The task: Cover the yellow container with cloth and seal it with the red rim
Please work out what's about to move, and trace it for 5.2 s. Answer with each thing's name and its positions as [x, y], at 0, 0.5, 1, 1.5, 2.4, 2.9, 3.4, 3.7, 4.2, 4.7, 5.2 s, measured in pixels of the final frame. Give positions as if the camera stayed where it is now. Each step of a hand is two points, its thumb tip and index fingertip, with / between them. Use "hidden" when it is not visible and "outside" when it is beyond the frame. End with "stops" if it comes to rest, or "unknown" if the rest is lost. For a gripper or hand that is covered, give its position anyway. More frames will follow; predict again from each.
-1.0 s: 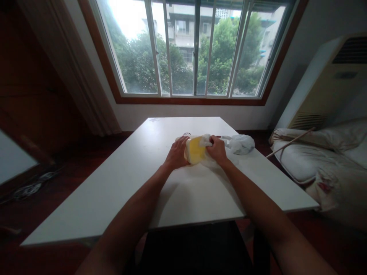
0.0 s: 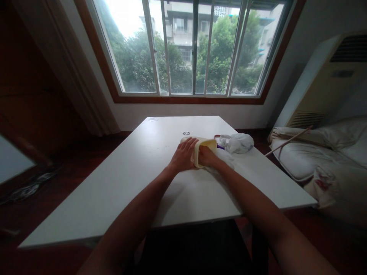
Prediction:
yellow container: [200, 151] [184, 138] [182, 138] [195, 145] [198, 144] [193, 143] [192, 150] stops
thin white cloth: [221, 158] [203, 144] [202, 141] [207, 141] [203, 145] [199, 143] [197, 141] [196, 139] [192, 138] [192, 142] [192, 144]
left hand: [200, 164]/[198, 140] [189, 150]/[174, 133] [190, 150]/[174, 133] [197, 158]/[187, 134] [198, 160]/[188, 134] [196, 157]/[182, 132] [192, 150]/[184, 139] [185, 143]/[178, 130] [168, 141]/[170, 141] [181, 141]/[181, 134] [175, 137]/[174, 139]
right hand: [194, 152]/[192, 151] [222, 137]/[218, 132] [207, 138]/[205, 137] [199, 145]/[201, 129] [204, 141]/[209, 124] [216, 131]/[208, 130] [209, 139]/[205, 133] [202, 144]/[208, 128] [203, 144]/[204, 135] stops

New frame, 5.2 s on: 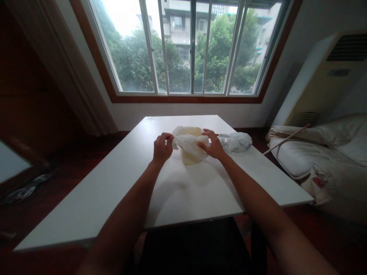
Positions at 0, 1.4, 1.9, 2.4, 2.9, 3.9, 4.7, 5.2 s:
yellow container: [191, 148] [193, 149] [190, 149] [192, 147] [199, 149] [202, 151] [199, 147] [198, 149]
thin white cloth: [190, 143] [193, 150] [191, 152] [192, 150] [198, 152] [197, 155] stops
left hand: [172, 137]/[172, 139] [186, 166]/[184, 150] [192, 155]/[174, 133] [191, 159]/[180, 134] [193, 164]/[187, 136] [196, 166]/[197, 140] [192, 163]/[186, 137] [195, 164]/[191, 138]
right hand: [199, 144]/[201, 135] [200, 144]/[204, 137] [199, 145]/[203, 139] [211, 132]/[207, 130] [205, 143]/[203, 147] [194, 156]/[190, 151] [194, 155]/[194, 160] [198, 141]/[198, 145]

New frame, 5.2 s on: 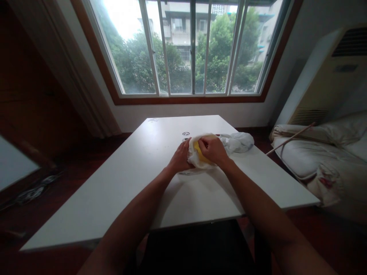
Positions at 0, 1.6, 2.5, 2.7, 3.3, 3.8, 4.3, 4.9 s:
yellow container: [199, 150] [201, 149] [185, 147] [185, 147] [185, 147] [185, 148] [186, 149] [190, 150]
thin white cloth: [197, 156] [198, 156] [188, 152] [187, 152] [188, 152] [187, 152] [189, 154] [189, 157]
red rim: [218, 138] [218, 138] [218, 138] [218, 138] [215, 141] [212, 144] [208, 143] [196, 122]
left hand: [196, 165]/[192, 139] [197, 165]/[192, 139] [187, 153]/[175, 137] [187, 153]/[175, 137] [187, 154]/[176, 137] [188, 154]/[176, 137] [186, 157]/[179, 139] [176, 142]/[169, 129]

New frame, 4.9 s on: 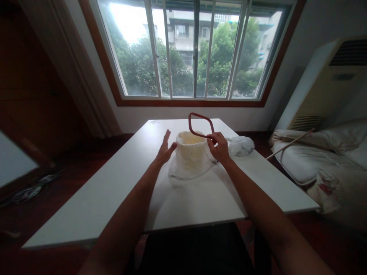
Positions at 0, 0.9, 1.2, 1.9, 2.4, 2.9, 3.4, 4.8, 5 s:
red rim: [201, 125] [191, 135] [191, 137] [192, 137] [191, 137] [191, 138] [191, 142] stops
left hand: [178, 144]/[171, 131] [186, 144]/[181, 137] [186, 145]/[183, 140] [188, 145]/[185, 143] [188, 146]/[185, 144] [189, 146]/[184, 144] [183, 143]/[183, 138] [190, 148]/[183, 138] [191, 147]/[184, 139]
right hand: [209, 139]/[207, 138] [201, 144]/[198, 141] [203, 142]/[201, 137] [204, 141]/[202, 137] [204, 141]/[201, 139] [204, 141]/[201, 139] [207, 139]/[202, 141] [202, 145]/[199, 135] [200, 145]/[199, 136]

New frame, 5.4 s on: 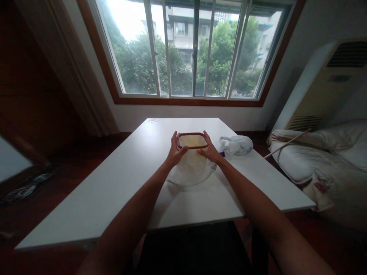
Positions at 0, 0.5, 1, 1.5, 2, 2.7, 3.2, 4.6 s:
yellow container: [192, 153] [192, 151] [192, 147] [219, 134] [222, 136] [225, 134] stops
thin white cloth: [192, 161] [191, 159] [191, 154] [213, 139] [216, 140] [220, 138] stops
red rim: [192, 141] [192, 139] [191, 134] [220, 123] [223, 126] stops
small purple item: [222, 154] [222, 154] [222, 154] [222, 154] [222, 154] [213, 158] hidden [224, 152]
right hand: [198, 151]/[202, 131] [197, 162]/[192, 150] [196, 156]/[202, 137] [213, 141]/[234, 132] [214, 143]/[235, 135] [210, 149]/[214, 139] [204, 156]/[206, 157] unknown

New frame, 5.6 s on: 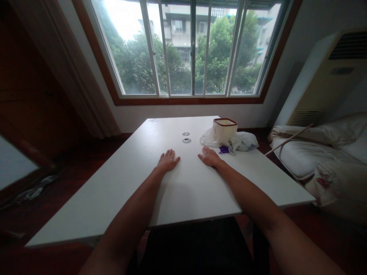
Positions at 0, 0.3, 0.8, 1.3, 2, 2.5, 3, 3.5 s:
yellow container: [225, 131] [225, 131] [223, 131] [222, 129] [187, 142] [189, 145] stops
thin white cloth: [220, 136] [220, 136] [217, 135] [215, 134] [181, 150] [186, 151] stops
red rim: [225, 122] [225, 122] [224, 122] [222, 124] [189, 137] [194, 135] stops
left hand: [179, 157]/[175, 151] [179, 158]/[174, 151] [181, 158]/[179, 154] [183, 153]/[180, 150] [187, 156]/[174, 134] [188, 157]/[178, 135] stops
right hand: [198, 155]/[202, 148] [198, 155]/[203, 149] [222, 136]/[228, 123] [218, 135]/[218, 132] [194, 152]/[200, 151] [202, 142]/[203, 147] [203, 141]/[203, 147] [206, 139]/[205, 148]

